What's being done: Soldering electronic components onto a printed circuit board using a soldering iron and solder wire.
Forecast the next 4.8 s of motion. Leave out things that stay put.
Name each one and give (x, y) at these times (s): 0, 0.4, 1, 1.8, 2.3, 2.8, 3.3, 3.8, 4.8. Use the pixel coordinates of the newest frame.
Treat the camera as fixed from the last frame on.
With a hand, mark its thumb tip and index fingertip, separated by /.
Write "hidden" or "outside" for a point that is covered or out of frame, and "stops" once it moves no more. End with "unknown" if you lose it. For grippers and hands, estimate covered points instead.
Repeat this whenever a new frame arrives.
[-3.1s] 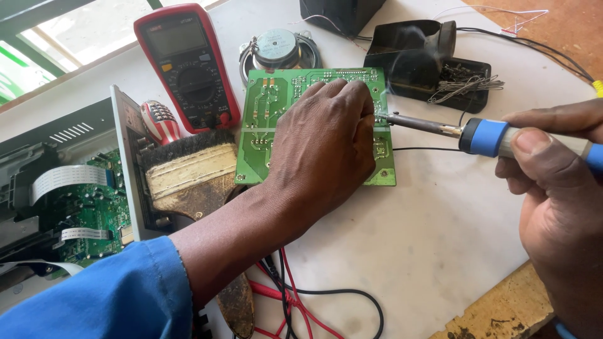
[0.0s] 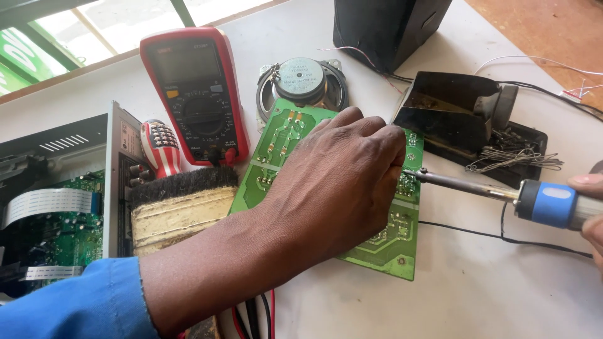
blue and grey soldering iron: hidden (548, 217) (494, 277) (489, 273) (492, 275) (492, 275) (504, 276) (505, 278) (499, 284)
left hand: (391, 162)/(379, 177) (397, 162)/(384, 177) (371, 170)/(377, 176) (377, 162)/(375, 176) (373, 165)/(381, 174) (366, 172)/(394, 164) (366, 174)/(394, 165) (371, 165)/(375, 180) (359, 184)/(386, 177)

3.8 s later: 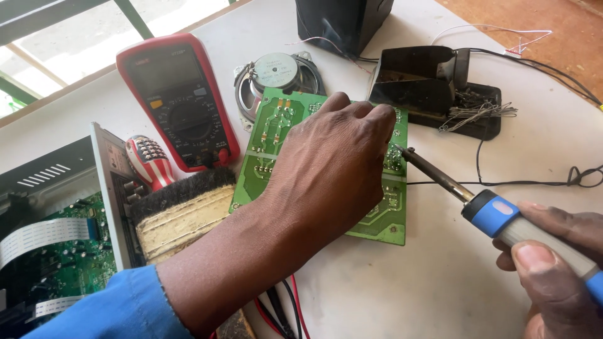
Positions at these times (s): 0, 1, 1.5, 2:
blue and grey soldering iron: (497, 218) (494, 224) (494, 224) (535, 228)
left hand: (363, 140)/(369, 153) (354, 161)/(378, 149) (353, 162)/(381, 146) (362, 113)/(363, 124)
right hand: (533, 252)/(532, 208) (526, 259)/(525, 212) (528, 259)/(525, 212) (571, 260)/(561, 216)

